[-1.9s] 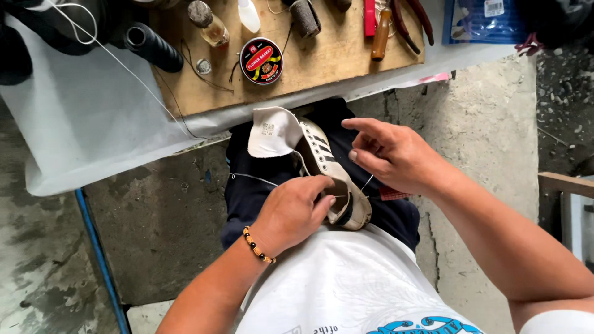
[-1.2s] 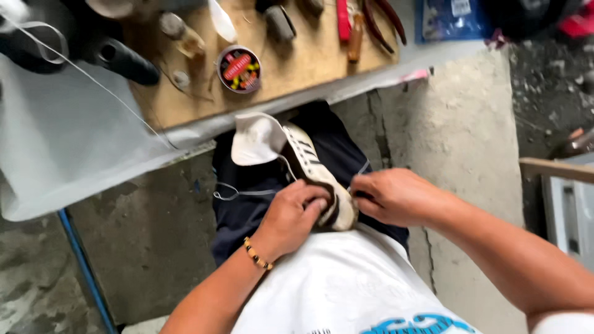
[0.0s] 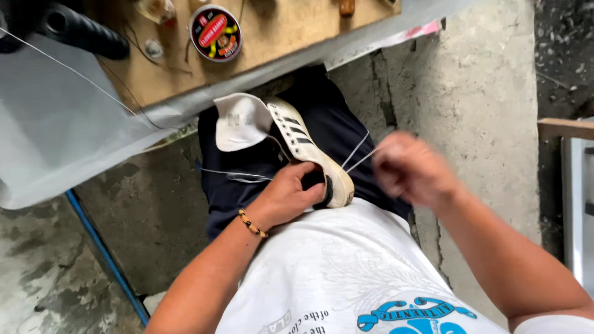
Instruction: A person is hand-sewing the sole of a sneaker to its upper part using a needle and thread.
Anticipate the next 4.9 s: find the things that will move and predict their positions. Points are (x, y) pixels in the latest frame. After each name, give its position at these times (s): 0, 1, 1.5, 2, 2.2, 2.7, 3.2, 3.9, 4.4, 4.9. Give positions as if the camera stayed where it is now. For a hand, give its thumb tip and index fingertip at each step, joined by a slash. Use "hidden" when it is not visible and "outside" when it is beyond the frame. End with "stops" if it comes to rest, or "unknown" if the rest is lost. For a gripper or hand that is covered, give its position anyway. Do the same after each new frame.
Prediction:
dark-handled sewing awl: hidden (360, 173) (354, 175) (359, 172) (378, 166) (365, 164) (366, 175) (358, 176) (355, 180) (382, 158)
white sewing thread: (251, 177) (288, 169) (353, 149) (354, 147) (353, 156) (346, 139) (373, 157) (258, 172) (257, 168) (352, 164)
left hand: (328, 186)/(331, 177) (274, 175)/(273, 164) (310, 182)/(316, 173) (314, 182)/(318, 173) (314, 182)/(319, 173) (322, 187)/(332, 182) (320, 183)/(320, 186) (317, 189)/(320, 178) (304, 186)/(283, 195) (322, 196)/(319, 181)
right hand: (389, 153)/(375, 161) (352, 175)/(347, 167) (353, 178)/(344, 166) (363, 172)/(352, 165) (389, 169)/(371, 168) (368, 163)/(349, 146) (379, 168)/(368, 173) (330, 190)/(359, 175) (331, 194)/(359, 183) (368, 166)/(365, 152)

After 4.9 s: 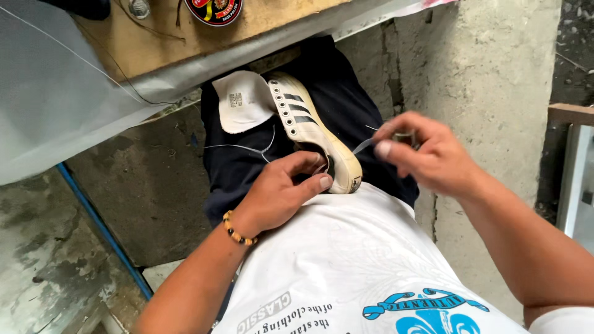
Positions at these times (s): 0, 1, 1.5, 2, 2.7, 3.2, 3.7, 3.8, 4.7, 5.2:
white sneaker with black stripes: (305, 132) (305, 130) (308, 133) (306, 137) (303, 126) (315, 121) (314, 121) (314, 121) (313, 120) (313, 127)
dark-handled sewing awl: (397, 140) (376, 172) (365, 173) (365, 167) (365, 158) (372, 154) (374, 153) (373, 153) (393, 143) (405, 137)
white sewing thread: (362, 146) (364, 130) (364, 132) (363, 133) (363, 126) (250, 155) (260, 140) (260, 141) (262, 145) (373, 135)
left hand: (329, 179)/(325, 162) (335, 175)/(335, 167) (337, 182)/(335, 180) (339, 186)/(341, 178) (331, 169)/(319, 151) (323, 198)/(330, 197) (335, 162)/(346, 151) (336, 162)/(347, 152) (335, 156)/(337, 144) (338, 164)/(338, 161)
right hand: (380, 149)/(378, 133) (369, 169)/(352, 156) (369, 168)/(371, 169) (362, 181)/(361, 177) (362, 166)/(360, 157) (371, 159)/(367, 153) (367, 160)/(361, 148) (366, 160)/(361, 148) (365, 162)/(359, 167) (385, 145)/(391, 133)

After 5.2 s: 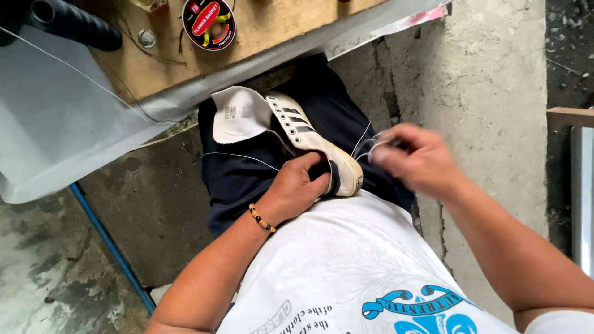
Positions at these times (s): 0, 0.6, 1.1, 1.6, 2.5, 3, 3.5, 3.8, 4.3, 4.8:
dark-handled sewing awl: (394, 145) (363, 162) (367, 161) (370, 162) (460, 107) (386, 160) (442, 138) (487, 121) (373, 159) (374, 156)
white sewing thread: (364, 144) (268, 143) (361, 138) (362, 139) (397, 117) (380, 153) (379, 140) (394, 154) (362, 157) (262, 156)
left hand: (332, 173)/(333, 171) (226, 147)/(215, 141) (321, 176)/(317, 169) (323, 175)/(322, 166) (346, 183)/(323, 183) (348, 183)/(327, 178) (347, 182)/(319, 178) (347, 183)/(321, 181) (345, 182)/(326, 188) (347, 179)/(322, 181)
right hand: (375, 153)/(381, 141) (345, 173)/(355, 161) (361, 165)/(352, 158) (373, 164)/(365, 157) (477, 90)/(460, 66) (391, 156)/(388, 174) (414, 131)/(401, 133) (502, 98)/(499, 42) (360, 160)/(353, 155) (353, 172)/(363, 147)

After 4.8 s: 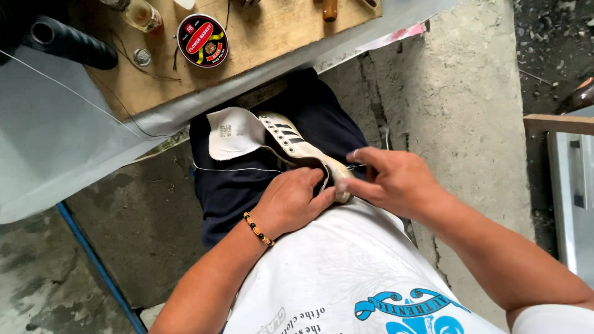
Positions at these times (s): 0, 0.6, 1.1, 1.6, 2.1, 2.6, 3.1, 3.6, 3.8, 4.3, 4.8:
white sneaker with black stripes: (300, 149) (298, 153) (297, 151) (297, 151) (296, 152) (296, 154) (299, 160) stops
dark-handled sewing awl: (363, 167) (356, 174) (401, 151) (366, 189) (367, 189) (362, 189) (353, 192) (350, 190) (347, 196) (348, 191) (349, 186)
white sewing thread: (255, 170) (302, 186) (355, 148) (352, 151) (353, 152) (352, 152) (352, 156) (355, 155) (353, 155) (352, 156) (356, 152)
left hand: (339, 190)/(314, 192) (291, 189)/(269, 211) (322, 191)/(322, 182) (332, 192)/(329, 185) (323, 195)/(326, 183) (324, 203)/(334, 184) (323, 213)/(334, 189) stops
right hand: (344, 183)/(352, 159) (331, 183)/(357, 182) (393, 152)/(384, 145) (360, 190)/(344, 175) (359, 188)/(345, 176) (361, 186)/(344, 179) (360, 190)/(353, 190) (351, 191)/(345, 192) (355, 195)/(350, 193) (356, 201)/(353, 193) (347, 194)/(346, 190)

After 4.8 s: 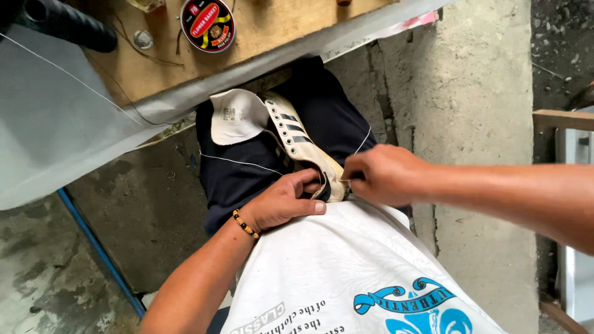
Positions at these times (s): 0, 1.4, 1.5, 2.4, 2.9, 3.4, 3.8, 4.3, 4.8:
white sneaker with black stripes: (303, 149) (306, 136) (307, 137) (303, 140) stops
dark-handled sewing awl: (355, 176) (366, 165) (366, 165) (381, 157) (365, 170) (368, 163) (368, 163) (376, 172) (378, 165)
white sewing thread: (363, 142) (255, 159) (256, 160) (359, 149) (271, 148) (366, 144) (360, 146) (362, 143) (366, 144)
left hand: (328, 206)/(337, 181) (330, 174)/(344, 164) (329, 173)/(342, 165) (329, 168)/(332, 169) (210, 136)/(203, 145) (306, 170)/(314, 167) (320, 174)/(323, 164) (320, 178)/(319, 176) (321, 176)/(321, 176)
right hand: (352, 184)/(351, 181) (358, 170)/(360, 164) (357, 170)/(361, 163) (360, 176)/(370, 158) (339, 185)/(357, 167) (364, 167)/(356, 158) (376, 163)/(368, 157) (368, 178)/(359, 171) (375, 169)/(368, 159)

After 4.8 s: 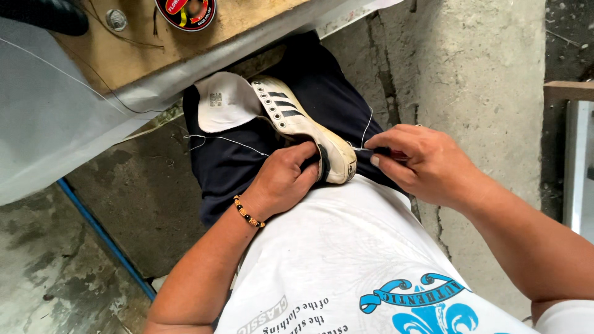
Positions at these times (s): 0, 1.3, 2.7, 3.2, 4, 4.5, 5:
dark-handled sewing awl: (379, 152) (358, 145) (388, 148) (370, 153) (373, 145) (372, 165) (373, 168)
white sewing thread: (366, 129) (353, 117) (362, 144) (315, 144) (317, 145) (242, 156) (242, 158)
left hand: (318, 165)/(319, 164) (313, 165)/(318, 165) (323, 163)/(323, 161) (315, 162)/(322, 152) (323, 172)/(315, 152) (340, 169)/(339, 162) (339, 170)/(340, 164)
right hand: (375, 156)/(368, 146) (367, 138)/(359, 137) (375, 161)/(374, 138) (340, 164)/(365, 154) (376, 139)/(372, 135) (380, 167)/(364, 151) (375, 173)/(361, 158)

